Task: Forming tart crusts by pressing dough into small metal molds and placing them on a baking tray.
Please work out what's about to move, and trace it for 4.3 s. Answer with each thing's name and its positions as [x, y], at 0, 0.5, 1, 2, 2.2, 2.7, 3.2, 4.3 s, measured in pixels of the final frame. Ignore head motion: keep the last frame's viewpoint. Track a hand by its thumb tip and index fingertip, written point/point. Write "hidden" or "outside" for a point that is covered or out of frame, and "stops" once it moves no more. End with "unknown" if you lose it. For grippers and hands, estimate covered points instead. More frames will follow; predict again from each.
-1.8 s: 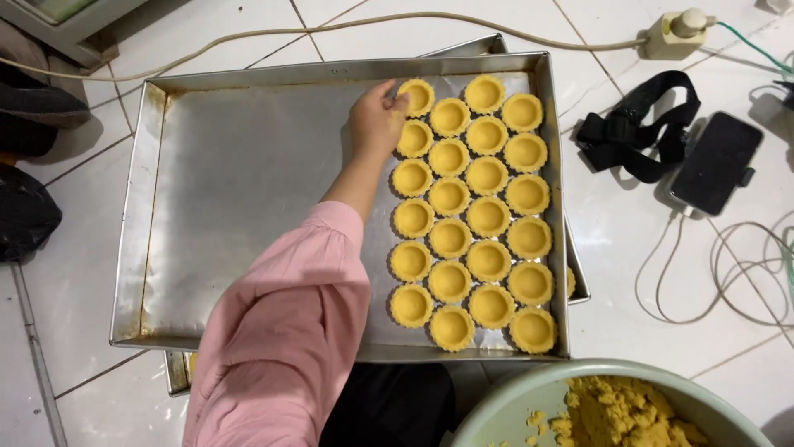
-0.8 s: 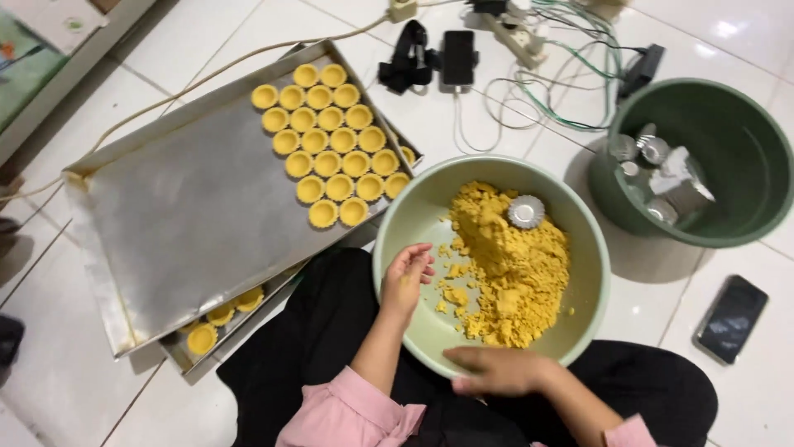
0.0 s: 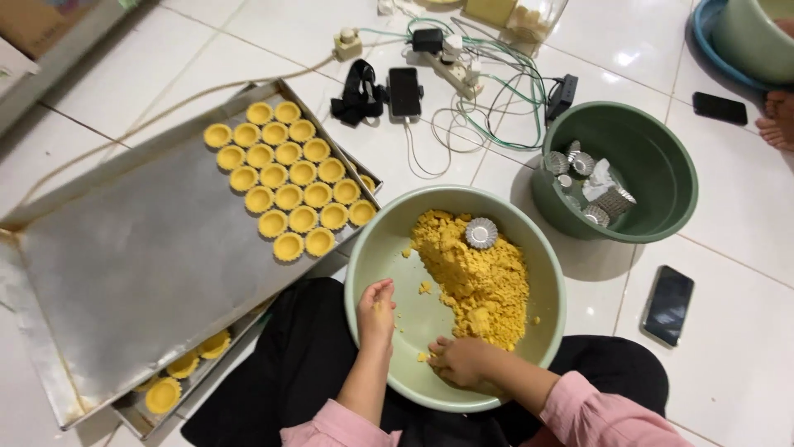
small lump of yellow dough: hidden hidden [446, 349] [393, 304] [404, 302] [417, 306] [404, 312] [439, 329]
left hand: [387, 288]/[393, 283] [388, 293]/[394, 287] [383, 287]/[389, 281] [382, 269]/[387, 295] [376, 284]/[387, 273] [435, 319]/[426, 293] [399, 290]/[399, 293] [381, 281]/[401, 280]
right hand: [442, 371]/[431, 360] [388, 302]/[393, 265] [447, 368]/[444, 358] [407, 331]/[400, 304] [402, 307]/[416, 269] [426, 340]/[422, 297] [445, 331]/[433, 313] [483, 252]/[487, 250]

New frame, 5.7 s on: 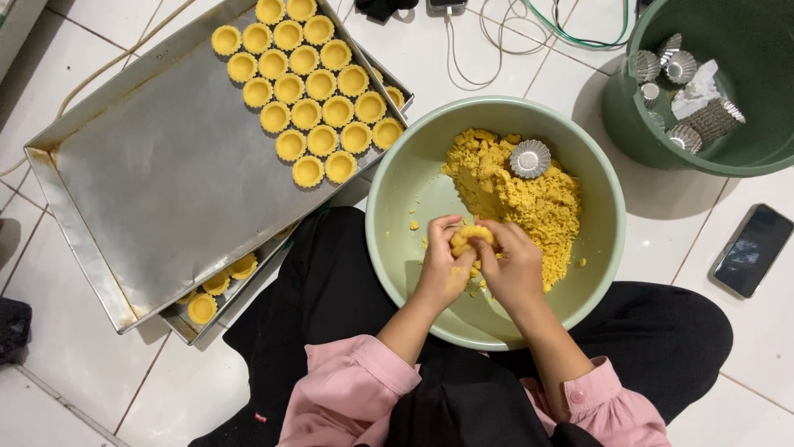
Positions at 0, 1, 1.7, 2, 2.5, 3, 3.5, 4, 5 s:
fluted metal tart mold: [471, 242] [471, 241] [465, 244] [468, 249] [469, 245] [469, 243] [472, 248] [470, 254] [456, 251]
small lump of yellow dough: [471, 237] [470, 237] [464, 238] [466, 244] [468, 241] [469, 238] [471, 242] [470, 250] [452, 250]
left hand: [473, 249]/[459, 217] [467, 243]/[464, 227] [459, 245]/[465, 227] [465, 247]/[465, 230] [464, 248]/[456, 224] [465, 246]/[466, 227] [463, 251]/[472, 229] [462, 261]/[475, 236] [471, 256]/[467, 236]
right hand: [472, 236]/[476, 220] [481, 236]/[479, 225] [475, 241]/[470, 229] [476, 244]/[474, 230] [484, 238]/[482, 229] [479, 239]/[483, 229] [474, 243]/[477, 231] [470, 255]/[476, 241] [462, 313]/[455, 245]

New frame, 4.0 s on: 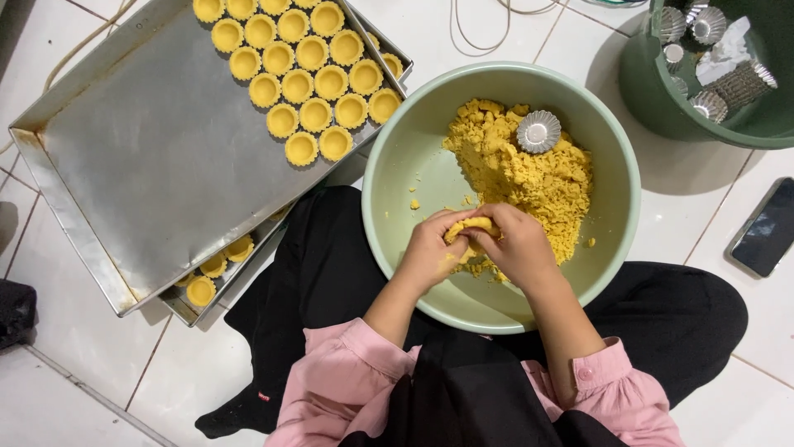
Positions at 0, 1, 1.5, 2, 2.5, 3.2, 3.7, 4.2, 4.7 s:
fluted metal tart mold: [471, 232] [457, 230] [460, 231] [460, 233] [464, 231] [459, 233] [456, 232] stops
small lump of yellow dough: [471, 227] [452, 227] [456, 228] [458, 230] [463, 229] [457, 229] [453, 229] [453, 223] [455, 222]
left hand: [463, 238]/[477, 212] [473, 232]/[468, 211] [471, 233]/[469, 211] [476, 232]/[468, 212] [482, 228]/[472, 213] [480, 230]/[477, 212] [475, 226]/[469, 211] [465, 219]/[458, 206] [468, 220]/[458, 208]
right hand: [472, 232]/[477, 217] [464, 294]/[456, 222] [470, 286]/[465, 209] [462, 280]/[464, 205] [463, 271]/[481, 192] [462, 302]/[454, 232] [454, 293]/[465, 237] [464, 291]/[463, 226] [462, 276]/[481, 212]

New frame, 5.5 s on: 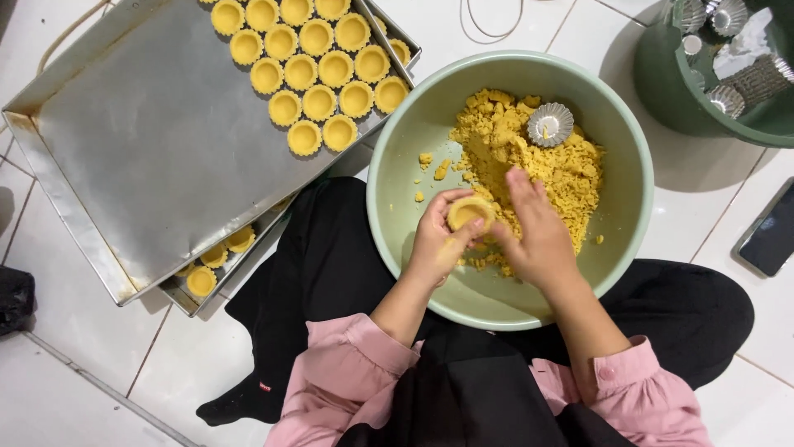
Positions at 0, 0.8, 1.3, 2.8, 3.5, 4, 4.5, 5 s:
fluted metal tart mold: [470, 216] [484, 224] [487, 229] [483, 233] [496, 237] [490, 250] [505, 242] [493, 240]
small lump of yellow dough: [470, 215] [484, 220] [489, 226] [483, 233] [496, 237] [489, 252] [505, 242] [493, 240]
left hand: [483, 220]/[470, 192] [477, 232]/[487, 187] [480, 235]/[498, 197] [480, 219]/[486, 187] [465, 205]/[501, 184] [478, 280]/[509, 214] [472, 204]/[515, 180] [453, 200]/[495, 172]
right hand: [491, 230]/[509, 177] [490, 222]/[492, 211] [489, 229]/[494, 217] [481, 251]/[499, 194] [540, 233]/[527, 165] [466, 286]/[467, 182] [536, 283]/[554, 165] [579, 253]/[539, 180]

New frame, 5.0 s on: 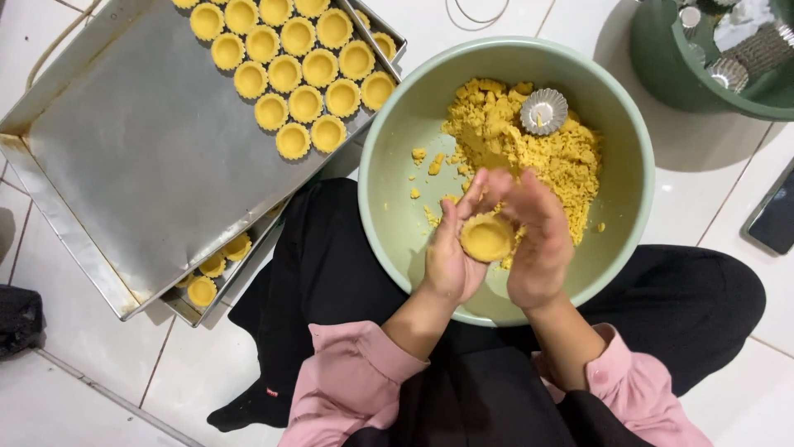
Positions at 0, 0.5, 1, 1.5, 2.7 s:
fluted metal tart mold: [486, 237] [470, 240] [472, 246] [466, 237] [476, 240]
small lump of yellow dough: [486, 237] [470, 240] [472, 246] [466, 237] [476, 240]
left hand: [443, 198]/[486, 169] [429, 197]/[481, 208] [439, 197]/[490, 219] [423, 192]/[492, 210] [459, 210]/[486, 199]
right hand: [570, 248]/[528, 175] [499, 210]/[476, 211] [467, 234]/[474, 222] [475, 223]/[516, 177] [460, 270]/[454, 186]

